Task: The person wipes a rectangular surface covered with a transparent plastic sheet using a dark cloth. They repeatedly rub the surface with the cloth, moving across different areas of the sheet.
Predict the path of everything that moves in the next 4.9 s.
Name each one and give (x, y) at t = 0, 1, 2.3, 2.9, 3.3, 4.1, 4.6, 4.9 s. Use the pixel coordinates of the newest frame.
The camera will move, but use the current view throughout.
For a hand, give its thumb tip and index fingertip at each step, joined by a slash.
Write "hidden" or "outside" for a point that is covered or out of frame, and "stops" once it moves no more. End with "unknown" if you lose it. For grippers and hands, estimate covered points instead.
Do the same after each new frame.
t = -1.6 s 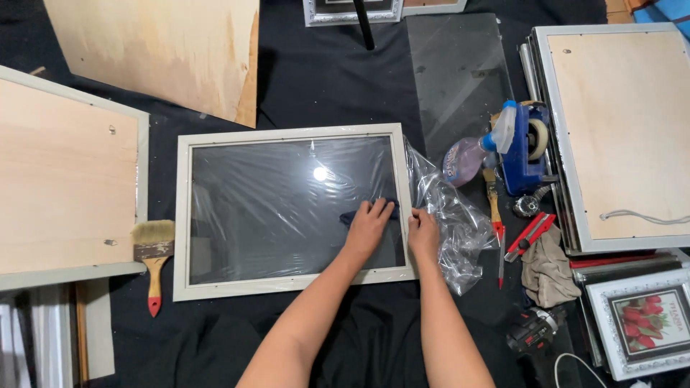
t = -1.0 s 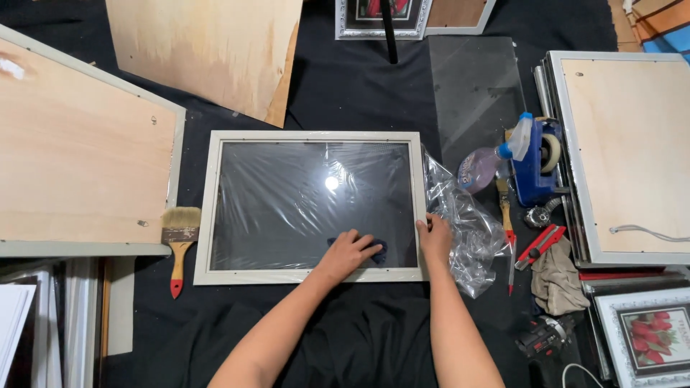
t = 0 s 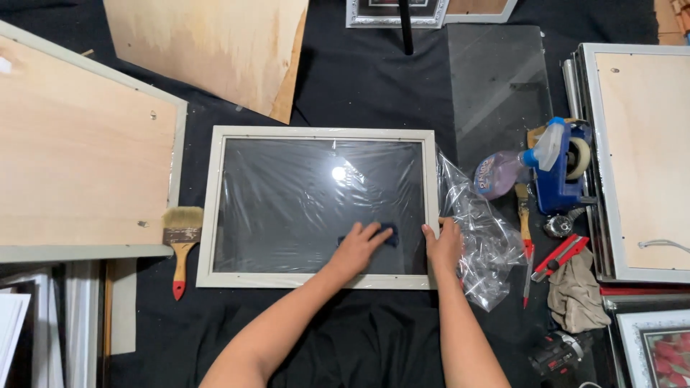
dark blue cloth: (376, 235) (349, 158) (338, 217) (353, 159) (379, 251) (406, 214) (385, 270) (374, 261)
left hand: (372, 244)/(391, 232) (348, 160)/(358, 155) (339, 220)/(344, 219) (348, 160)/(356, 154) (375, 259)/(388, 250) (404, 219)/(414, 209) (355, 282)/(366, 254) (235, 276)/(225, 266)
right hand: (425, 226)/(439, 222) (426, 224)/(440, 221) (426, 225)/(439, 222) (426, 227)/(439, 223) (425, 226)/(438, 223) (426, 227)/(439, 222) (431, 231)/(442, 220) (381, 257)/(386, 249)

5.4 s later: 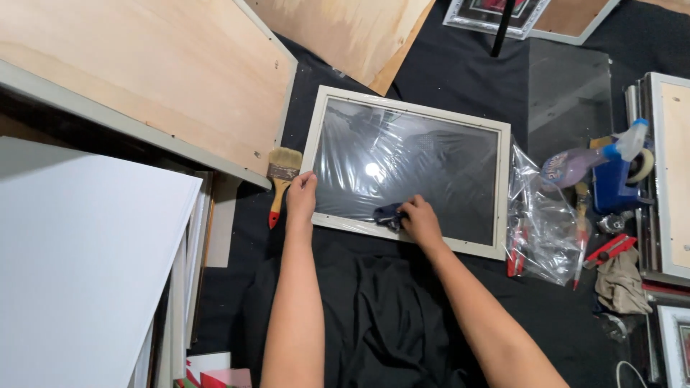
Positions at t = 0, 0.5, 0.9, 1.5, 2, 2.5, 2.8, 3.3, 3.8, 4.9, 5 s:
dark blue cloth: (391, 216) (319, 209) (459, 201) (323, 167) (326, 159) (331, 159) (344, 183) (420, 172) (330, 154) (324, 124) (324, 125)
left hand: (313, 175)/(311, 172) (303, 174)/(304, 172) (307, 168)/(306, 166) (295, 163)/(296, 160) (294, 163)/(293, 162) (295, 160)/(295, 162) (307, 166)/(302, 167) (318, 162)/(308, 166) (309, 161)/(304, 167) (320, 151)/(316, 159) (322, 155)/(318, 160)
right hand: (404, 220)/(401, 211) (331, 208)/(321, 207) (473, 214)/(467, 201) (328, 163)/(327, 160) (332, 161)/(329, 158) (337, 165)/(331, 160) (355, 197)/(341, 190) (416, 184)/(417, 175) (339, 171)/(330, 157) (321, 126)/(321, 134) (324, 142)/(319, 130)

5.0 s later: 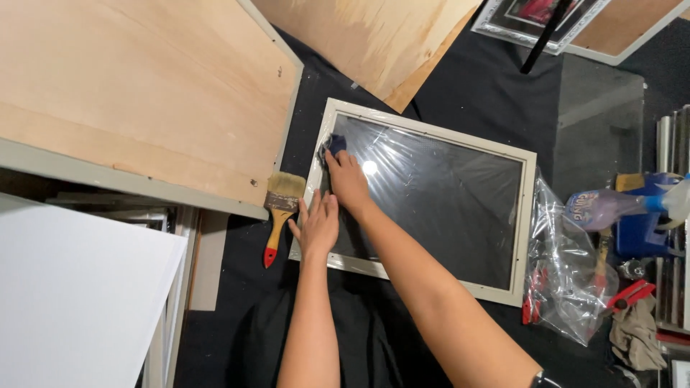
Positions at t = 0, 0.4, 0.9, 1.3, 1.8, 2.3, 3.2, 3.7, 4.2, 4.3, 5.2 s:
dark blue cloth: (333, 148) (481, 168) (444, 151) (346, 122) (345, 136) (359, 124) (458, 152) (513, 165) (495, 161) (476, 157) (406, 159)
right hand: (332, 168)/(327, 153) (484, 190)/(482, 172) (434, 167)/(441, 153) (344, 140)/(345, 125) (348, 159)/(339, 138) (371, 140)/(358, 123) (474, 168)/(459, 151) (525, 182)/(518, 164) (490, 173)/(496, 162) (470, 170)/(477, 157) (414, 181)/(405, 162)

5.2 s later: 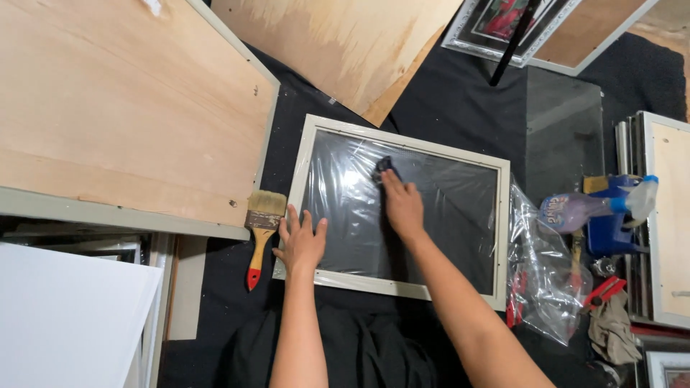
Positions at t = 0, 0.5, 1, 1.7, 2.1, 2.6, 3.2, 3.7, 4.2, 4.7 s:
dark blue cloth: (385, 170) (467, 205) (305, 180) (495, 235) (385, 204) (334, 212) (454, 242) (302, 214) (467, 254) (372, 244)
left hand: (324, 219)/(307, 215) (325, 218)/(307, 214) (308, 207)/(302, 211) (309, 206)/(303, 211) (297, 204)/(296, 206) (292, 206)/(292, 209) (278, 203)/(296, 204) (251, 206)/(281, 197) (265, 214)/(292, 210) (235, 238)/(271, 222)
right hand: (393, 192)/(383, 174) (463, 219)/(466, 204) (303, 212)/(302, 182) (491, 249)/(494, 234) (381, 226)/(385, 206) (347, 229)/(334, 216) (448, 256)/(453, 242) (303, 234)/(298, 218) (470, 271)/(468, 253) (380, 258)/(376, 250)

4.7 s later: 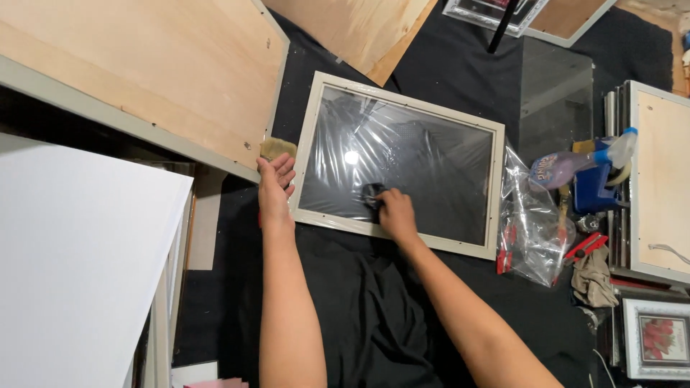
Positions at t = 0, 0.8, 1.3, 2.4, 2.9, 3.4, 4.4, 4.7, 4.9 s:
dark blue cloth: (374, 195) (404, 220) (452, 227) (305, 198) (319, 207) (367, 213) (360, 192) (320, 187) (316, 194)
left hand: (256, 159)/(285, 154) (299, 178)/(295, 182) (287, 210)/(275, 210) (283, 212)/(278, 200) (284, 209)/(277, 200) (288, 209)/(278, 202) (281, 210)/(278, 201) stops
right hand: (382, 208)/(378, 200) (414, 225)/(409, 211) (460, 227)/(458, 221) (309, 194)/(310, 192) (319, 204)/(321, 205) (365, 223)/(367, 218) (354, 207)/(345, 208) (317, 201)/(308, 194) (312, 208)/(304, 209)

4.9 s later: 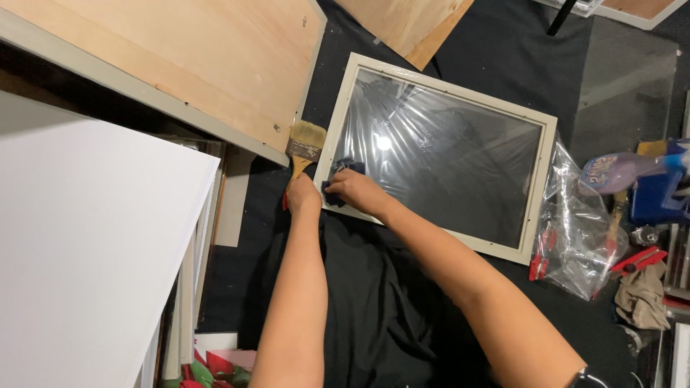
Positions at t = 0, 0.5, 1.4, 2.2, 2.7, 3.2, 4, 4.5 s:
dark blue cloth: (343, 180) (385, 183) (503, 217) (474, 219) (359, 171) (437, 174) (390, 145) (441, 147)
left hand: (306, 194)/(304, 183) (319, 191)/(304, 182) (321, 193)/(306, 184) (321, 191)/(306, 182) (318, 193)/(308, 183) (315, 192)/(306, 178) (325, 184)/(310, 175) (325, 183)/(307, 175)
right hand: (338, 195)/(330, 194) (382, 199)/(375, 208) (500, 235)/(495, 240) (479, 220)/(473, 210) (351, 175)/(348, 163) (442, 182)/(440, 166) (386, 153)/(395, 140) (448, 157)/(445, 141)

